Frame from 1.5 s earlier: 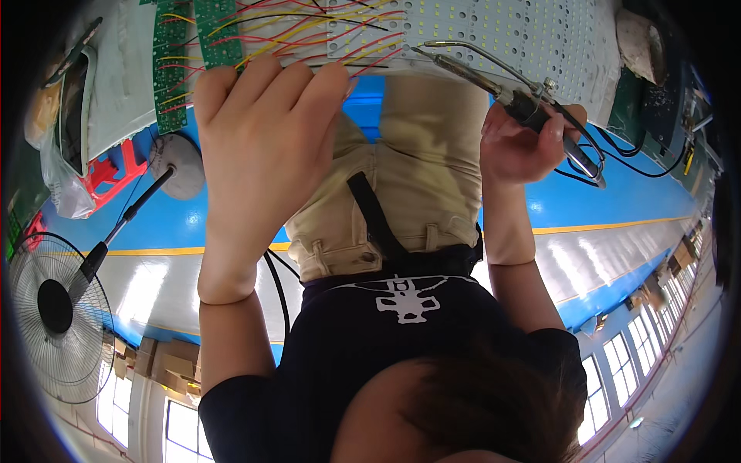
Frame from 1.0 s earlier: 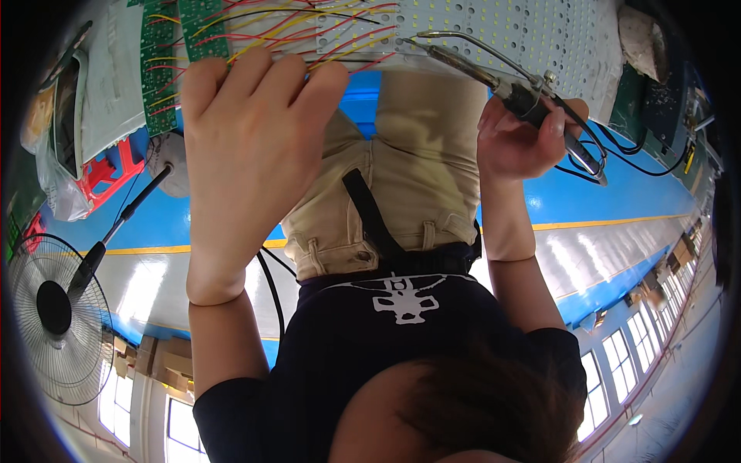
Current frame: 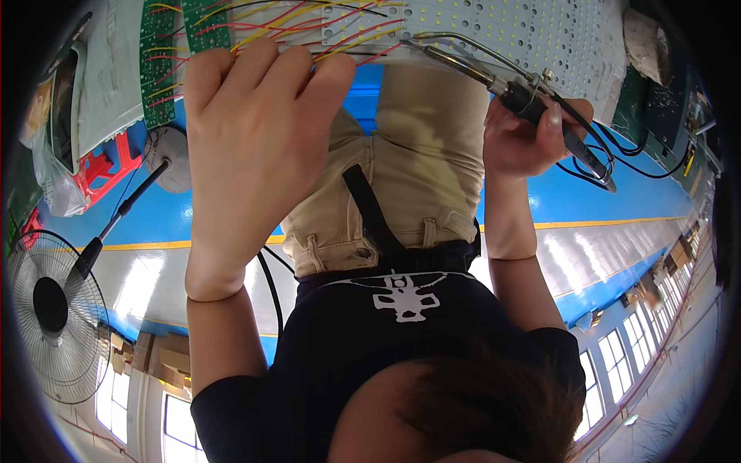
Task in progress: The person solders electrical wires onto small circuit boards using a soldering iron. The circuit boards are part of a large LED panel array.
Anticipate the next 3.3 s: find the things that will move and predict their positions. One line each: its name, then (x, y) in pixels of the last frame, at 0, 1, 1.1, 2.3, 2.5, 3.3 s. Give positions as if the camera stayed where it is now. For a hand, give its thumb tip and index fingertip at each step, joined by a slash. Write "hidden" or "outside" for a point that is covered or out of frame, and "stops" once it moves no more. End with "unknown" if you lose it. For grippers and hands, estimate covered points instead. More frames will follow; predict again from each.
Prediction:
soldering iron with solder feed tube: (523, 102) (527, 99) (527, 99) (563, 103) (558, 60) (550, 56)
left hand: (321, 88)/(324, 74) (327, 83)/(321, 77) (327, 82)/(321, 77) (340, 82)/(319, 86) (347, 74)/(337, 70) (354, 62)/(345, 60)
right hand: (552, 110)/(551, 111) (563, 109)/(553, 108) (563, 109)/(553, 108) (592, 109)/(584, 90) (604, 82)/(589, 51) (601, 71)/(575, 44)

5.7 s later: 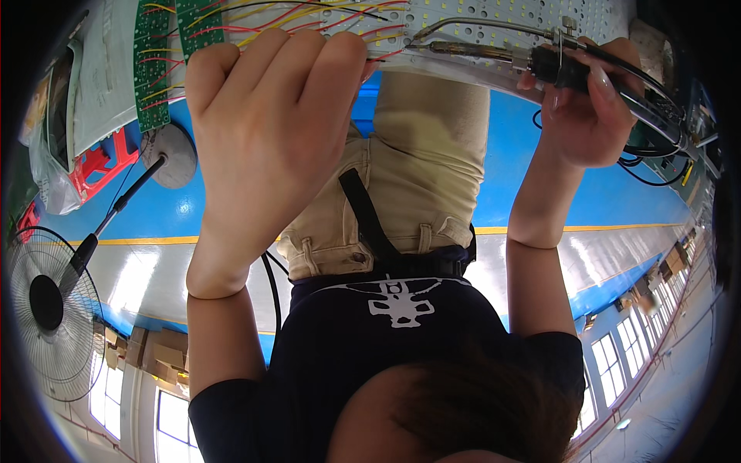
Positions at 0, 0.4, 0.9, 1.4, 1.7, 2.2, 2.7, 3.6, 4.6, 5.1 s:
soldering iron with solder feed tube: (553, 66) (554, 67) (552, 70) (575, 54) (570, 48) (559, 28) (648, 172) (635, 173) (601, 74) (594, 73)
left hand: (359, 65)/(339, 67) (357, 67)/(343, 63) (358, 67)/(344, 67) (230, 109)/(214, 132) (222, 115)/(218, 138) (198, 97)/(187, 119) (148, 56)/(145, 39) (135, 27)/(127, 6) unknown
right hand: (606, 87)/(584, 59) (607, 89)/(586, 54) (604, 90)/(582, 58) (610, 57)/(596, 56) (590, 45)/(587, 53) (585, 25)/(576, 32) (654, 172)/(645, 166) (642, 183)/(634, 181) (614, 85)/(610, 88) (605, 83)/(603, 86)

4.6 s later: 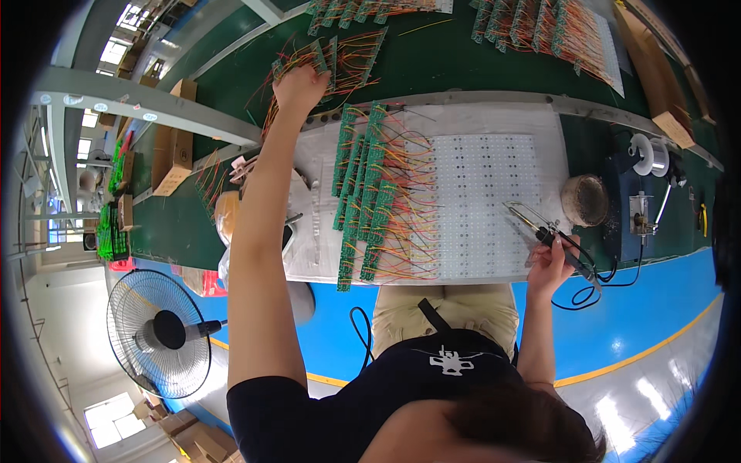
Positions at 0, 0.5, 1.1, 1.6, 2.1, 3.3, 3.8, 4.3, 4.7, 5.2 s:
green circuit board strip with wires: (281, 74) (285, 72) (282, 74) (353, 213) (363, 221) (358, 222) (346, 214) (358, 207) (385, 189) (384, 186)
left hand: (327, 74)/(312, 80) (311, 74)/(301, 76) (270, 60)/(272, 57) (316, 201)/(316, 199) (309, 228)/(303, 236) (318, 210)/(322, 211) (301, 199)/(301, 197) (310, 161)/(317, 151) (385, 151)/(385, 143) (384, 145)/(384, 134)
right hand: (558, 240)/(557, 243) (551, 243)/(552, 245) (550, 239)/(549, 241) (559, 236)/(558, 238) (565, 234)/(563, 234) (566, 238)/(564, 241) (562, 239)/(559, 239) (559, 238)/(557, 238) (556, 239)/(553, 241) (572, 233)/(567, 228)

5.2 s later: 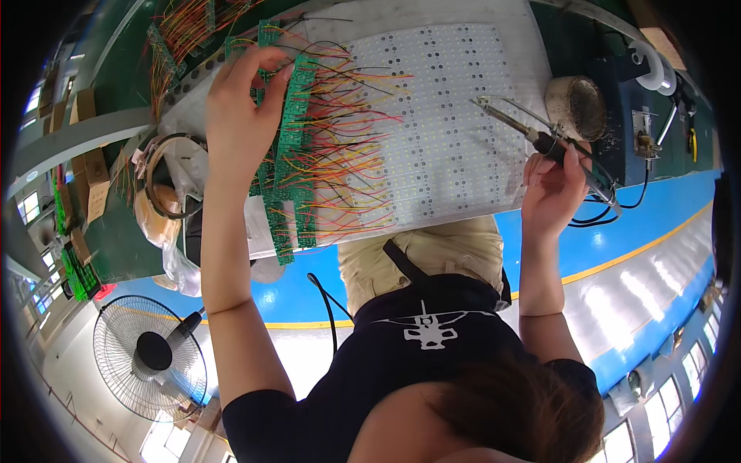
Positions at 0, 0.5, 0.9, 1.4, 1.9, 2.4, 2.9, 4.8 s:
soldering iron with solder feed tube: (551, 148) (531, 66) (522, 66) (635, 78) (501, 17) (500, 15) (481, 9) (482, 9)
green circuit board strip with wires: (292, 125) (293, 126) (294, 134) (287, 128) (238, 146) (290, 105) (286, 103) (295, 108)
left hand: (282, 71)/(279, 56) (301, 66)/(302, 58) (320, 67)/(322, 60) (286, 60)/(290, 48) (179, 84)/(181, 65) (291, 28)/(294, 22) (280, 33)/(286, 29) (293, 36)/(297, 28)
right hand: (571, 152)/(563, 145) (560, 74)/(544, 70) (546, 73)/(533, 65) (675, 116)/(647, 88) (518, 4)/(513, 16) (515, 9)/(510, 17) (500, 4)/(499, 15) (501, 3)/(496, 11)

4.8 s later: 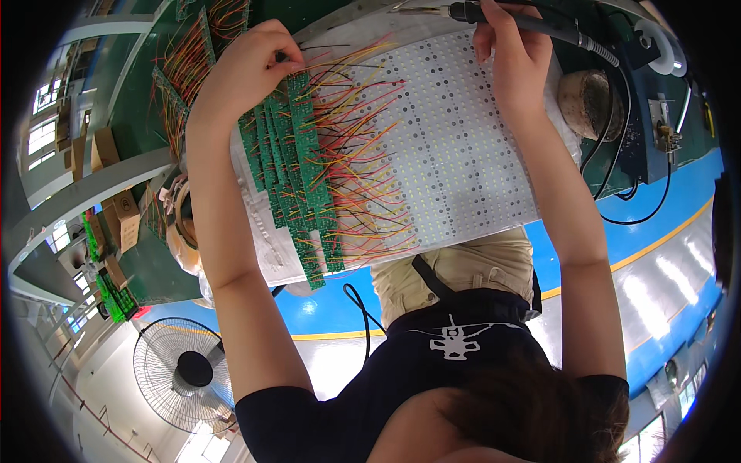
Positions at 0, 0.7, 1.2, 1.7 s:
left hand: (294, 68)/(295, 60) (303, 64)/(303, 57) (332, 58)/(331, 49) (341, 51)/(337, 52)

